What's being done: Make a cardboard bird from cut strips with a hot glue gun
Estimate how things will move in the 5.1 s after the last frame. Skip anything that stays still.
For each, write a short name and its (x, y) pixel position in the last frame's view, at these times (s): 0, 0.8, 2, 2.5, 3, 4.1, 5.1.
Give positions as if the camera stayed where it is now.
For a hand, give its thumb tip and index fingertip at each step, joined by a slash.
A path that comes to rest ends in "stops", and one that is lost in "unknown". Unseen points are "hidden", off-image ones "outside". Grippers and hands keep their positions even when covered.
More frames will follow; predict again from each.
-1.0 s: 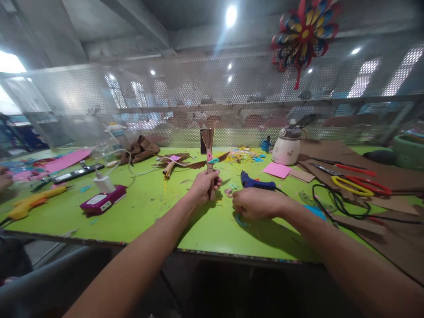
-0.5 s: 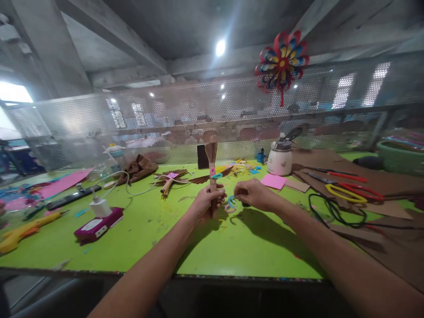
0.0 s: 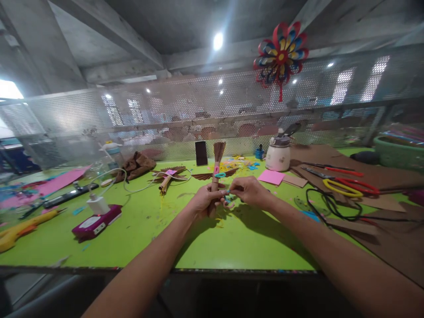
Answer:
right hand: (233, 191)/(232, 195) (226, 198)/(225, 193) (227, 192)/(226, 192) (232, 191)/(230, 194) (231, 191)/(234, 196) (230, 196)/(229, 197) (230, 192)/(236, 197)

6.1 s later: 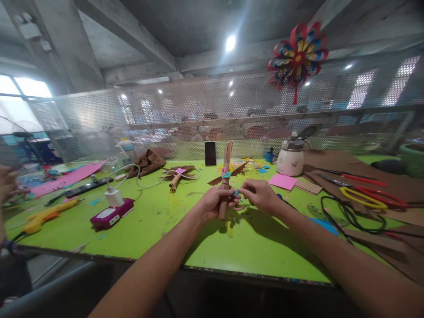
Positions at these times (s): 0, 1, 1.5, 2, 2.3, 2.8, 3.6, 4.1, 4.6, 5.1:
brown cardboard bird with pink and teal loops: (226, 180) (233, 177) (237, 180) (236, 181) (228, 180) (222, 175) (216, 177) (215, 175) (214, 176) (219, 176)
blue hot glue gun: hidden (252, 196) (252, 196) (252, 196) (252, 196) (252, 196) (254, 193) (255, 195) (253, 172) (247, 175)
small light blue paper loop: (237, 194) (237, 179) (234, 178) (236, 178) (234, 180) (231, 188) (226, 189) (225, 188) (225, 187) (230, 188)
left hand: (235, 193)/(234, 191) (237, 185)/(236, 186) (240, 186)/(242, 185) (239, 187)/(240, 187) (231, 183)/(233, 186) (229, 182)/(229, 182) (225, 187)/(222, 181) (224, 187)/(221, 181) (224, 187)/(222, 181) (228, 189)/(226, 182)
right hand: (239, 191)/(244, 196) (242, 177)/(242, 183) (240, 177)/(243, 184) (242, 176)/(245, 181) (240, 179)/(242, 185) (235, 186)/(239, 193) (255, 195)/(256, 193) (266, 201)/(260, 197) (247, 183)/(247, 187) (241, 184)/(245, 193)

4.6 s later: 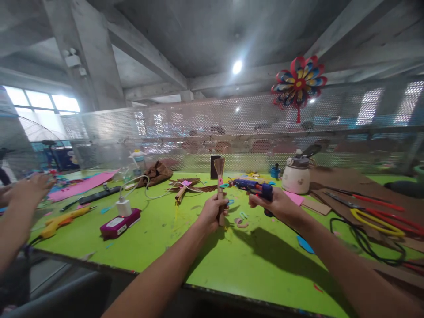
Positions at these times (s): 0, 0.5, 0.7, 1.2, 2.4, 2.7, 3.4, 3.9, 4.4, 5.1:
blue hot glue gun: (258, 189) (252, 191) (252, 192) (253, 192) (254, 191) (254, 191) (252, 193) (250, 196) (253, 193) (253, 193)
small light blue paper loop: (231, 202) (236, 203) (237, 204) stops
left hand: (230, 202)/(228, 195) (234, 204)/(232, 197) (234, 205)/(233, 197) (235, 205)/(234, 197) (237, 206)/(235, 197) (237, 206)/(235, 198) stops
right hand: (253, 200)/(253, 204) (247, 200)/(250, 210) stops

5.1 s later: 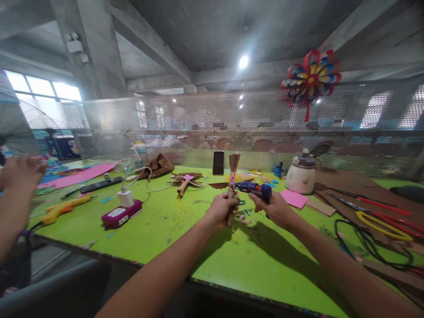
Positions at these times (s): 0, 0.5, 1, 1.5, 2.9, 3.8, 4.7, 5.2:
brown cardboard bird with pink and teal loops: (232, 187) (231, 187) (231, 187) (231, 188) (232, 189) (221, 185) (211, 175) (231, 181)
blue hot glue gun: (259, 189) (259, 188) (260, 187) (257, 191) (262, 186) (310, 165) (265, 203) (261, 212)
small light blue paper loop: (242, 202) (242, 201) (241, 201) (242, 203) (242, 204) (233, 195) (225, 185) (242, 195)
left hand: (241, 204)/(239, 197) (240, 203)/(239, 196) (240, 202)/(238, 195) (241, 203)/(239, 197) (242, 204)/(240, 198) (233, 195)/(229, 190) (224, 185)/(219, 180) (242, 197)/(238, 189)
right hand: (250, 197)/(251, 204) (251, 196)/(253, 204) (251, 195)/(254, 205) (248, 198)/(251, 204) (253, 194)/(255, 201) (295, 171)/(293, 172) (259, 214)/(265, 210) (261, 200)/(258, 190)

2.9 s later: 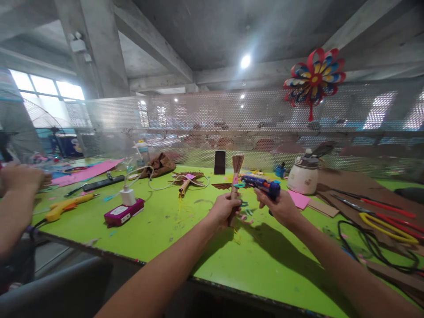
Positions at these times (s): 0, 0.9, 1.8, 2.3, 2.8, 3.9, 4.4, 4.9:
brown cardboard bird with pink and teal loops: (235, 188) (223, 184) (213, 174) (233, 180) (243, 184) (240, 185) (239, 184) (237, 182)
blue hot glue gun: (265, 185) (315, 165) (268, 203) (266, 211) stops
small light blue paper loop: (244, 204) (235, 195) (227, 184) (245, 195) (252, 202) (250, 202) (250, 201) (249, 199)
left hand: (245, 203)/(242, 197) (235, 194)/(231, 190) (226, 185)/(221, 179) (244, 197)/(241, 189) (254, 204)/(249, 193) (249, 203)/(247, 194) (249, 203)/(246, 193) (249, 200)/(245, 191)
right hand: (256, 193)/(258, 201) (299, 171)/(296, 172) (261, 214)/(267, 210) (263, 199)/(260, 190) (257, 203)/(254, 205) (254, 203)/(249, 205) (254, 202)/(253, 206) (257, 198)/(258, 205)

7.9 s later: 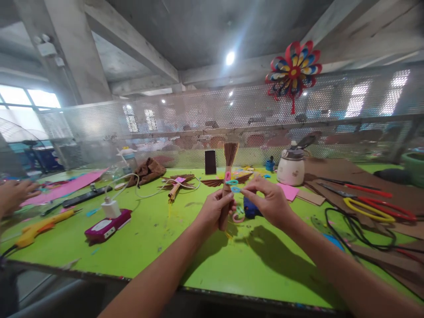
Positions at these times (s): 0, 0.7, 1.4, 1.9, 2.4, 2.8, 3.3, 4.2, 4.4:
brown cardboard bird with pink and teal loops: (227, 184) (239, 190) stops
left hand: (236, 195)/(235, 196) (245, 205)/(245, 206) stops

